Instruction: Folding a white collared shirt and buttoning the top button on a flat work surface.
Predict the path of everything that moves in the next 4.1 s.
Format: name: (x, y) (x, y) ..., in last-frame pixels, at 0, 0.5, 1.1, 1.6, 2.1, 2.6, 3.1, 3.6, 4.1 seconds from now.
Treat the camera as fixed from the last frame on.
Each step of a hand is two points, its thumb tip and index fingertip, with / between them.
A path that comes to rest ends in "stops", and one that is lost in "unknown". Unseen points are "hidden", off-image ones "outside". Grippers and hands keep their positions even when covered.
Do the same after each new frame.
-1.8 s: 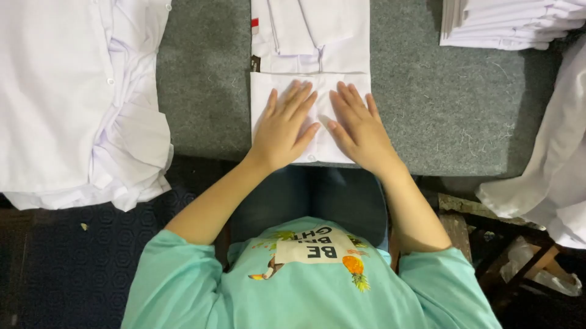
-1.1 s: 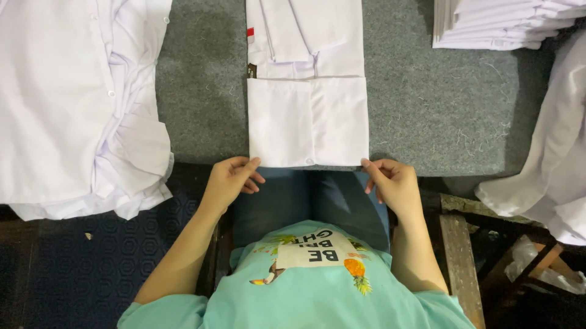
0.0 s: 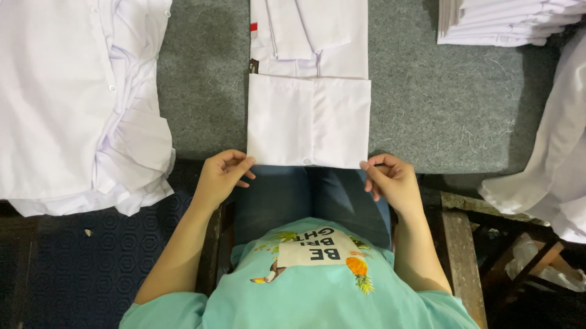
white collared shirt: (309, 78) (311, 80) (310, 83) (311, 82) (311, 76) (310, 75) (311, 65) (305, 78) (318, 64)
left hand: (253, 161)/(253, 160) (252, 164)/(251, 162) (253, 169)/(250, 167) (251, 167)/(245, 165) (359, 146)/(356, 105) (363, 147)/(359, 108) (278, 55)/(247, 25) outside outside
right hand: (363, 165)/(364, 165) (364, 165)/(363, 166) (361, 167)/(363, 172) (366, 168)/(367, 168) (374, 100)/(383, 84) (371, 96)/(377, 82) (360, 61)/(373, 42) outside outside

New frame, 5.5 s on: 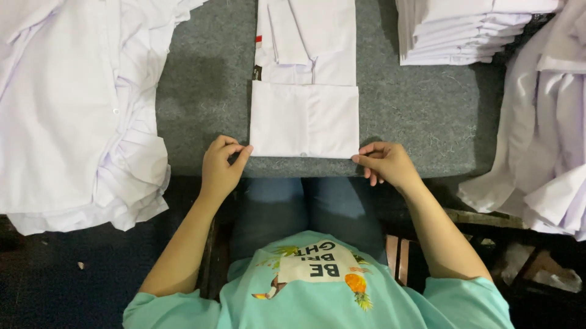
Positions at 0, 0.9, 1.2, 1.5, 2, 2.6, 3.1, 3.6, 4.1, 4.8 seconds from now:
white collared shirt: (306, 73) (305, 85) stops
left hand: (252, 148)/(246, 154) (251, 151)/(245, 157) (253, 153)/(247, 159) (255, 158)/(249, 162) (294, 140)/(294, 115) (265, 102)/(261, 77) (306, 153)/(300, 122) (260, 117)/(233, 100) (303, 141)/(289, 112) (253, 108)/(251, 116)
right hand: (355, 160)/(359, 156) (357, 161)/(358, 158) (359, 161)/(360, 160) (361, 165)/(362, 163) (305, 156)/(300, 129) (287, 153)/(288, 121) stops

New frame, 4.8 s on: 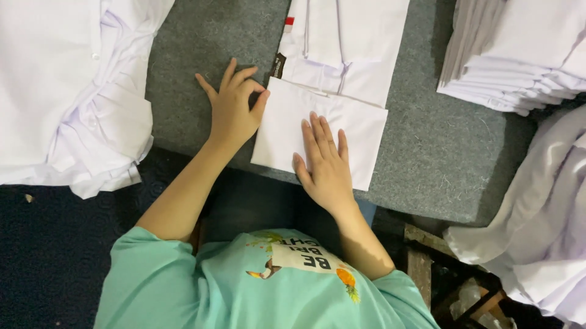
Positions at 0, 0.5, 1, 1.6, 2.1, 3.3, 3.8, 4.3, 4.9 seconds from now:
left hand: (266, 92)/(262, 100) (229, 75)/(245, 55) (295, 121)/(293, 92) (307, 134)/(304, 99) (326, 157)/(330, 123) (313, 135)/(321, 104) (292, 125)/(298, 93) (311, 158)/(325, 132) (318, 163)/(334, 135)
right hand: (297, 155)/(304, 122) (296, 156)/(304, 122) (294, 156)/(303, 122) (313, 152)/(312, 122) (341, 93)/(329, 96) (317, 146)/(311, 115) (325, 143)/(311, 121) (342, 140)/(324, 121) (352, 139)/(344, 109)

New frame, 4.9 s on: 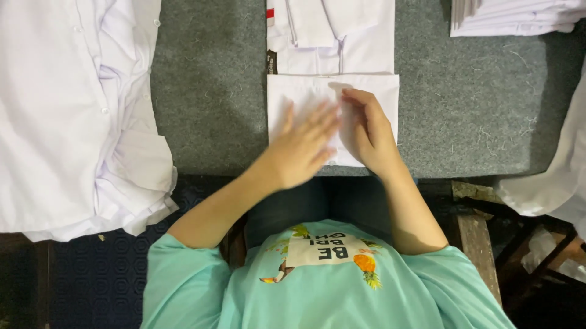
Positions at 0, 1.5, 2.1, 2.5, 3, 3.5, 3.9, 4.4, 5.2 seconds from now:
left hand: (335, 151)/(344, 118) (305, 116)/(303, 83) (329, 139)/(329, 106) (332, 132)/(332, 98) (332, 131)/(331, 95) (322, 117)/(314, 81) (325, 116)/(319, 79) (330, 115)/(339, 88) (320, 99)/(325, 77)
right hand: (363, 118)/(346, 90) (359, 126)/(342, 102) (345, 125)/(331, 110) (342, 123)/(331, 112) stops

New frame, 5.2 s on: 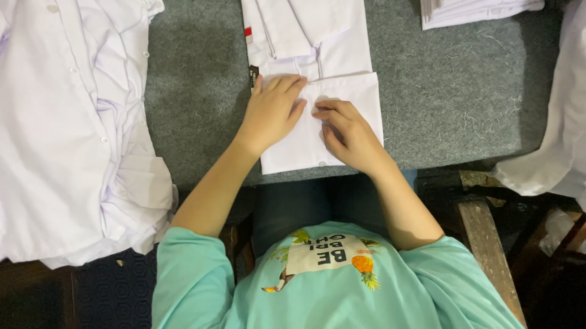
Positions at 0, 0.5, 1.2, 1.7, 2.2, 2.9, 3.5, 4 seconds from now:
left hand: (304, 104)/(307, 83) (312, 92)/(312, 86) (310, 78)/(309, 82) (306, 147)/(310, 119) (292, 136)/(291, 107) (348, 175)/(344, 135) (352, 180)/(357, 154) (348, 179)/(356, 159)
right hand: (326, 127)/(314, 117) (326, 127)/(314, 117) (326, 126)/(314, 114) (325, 127)/(315, 115) (324, 126)/(314, 114) (361, 89)/(349, 77) (334, 106)/(322, 110) (339, 80)/(335, 74)

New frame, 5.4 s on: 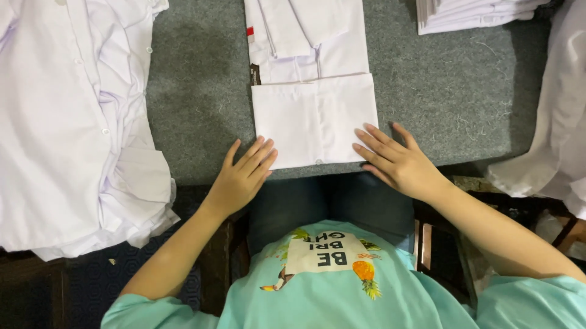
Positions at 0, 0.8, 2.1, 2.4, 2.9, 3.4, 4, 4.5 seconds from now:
white collared shirt: (311, 77) (312, 92) (318, 61) (311, 5) (306, 14) (312, 21) (305, 19) (300, 19)
left hand: (271, 171)/(280, 152) (270, 185)/(278, 164) (263, 94)/(267, 84) outside/(247, 8) outside outside outside (336, 13)/outside
right hand: (363, 166)/(353, 148) (370, 175)/(354, 154) (379, 91)/(376, 76) outside outside/(351, 2) outside outside outside

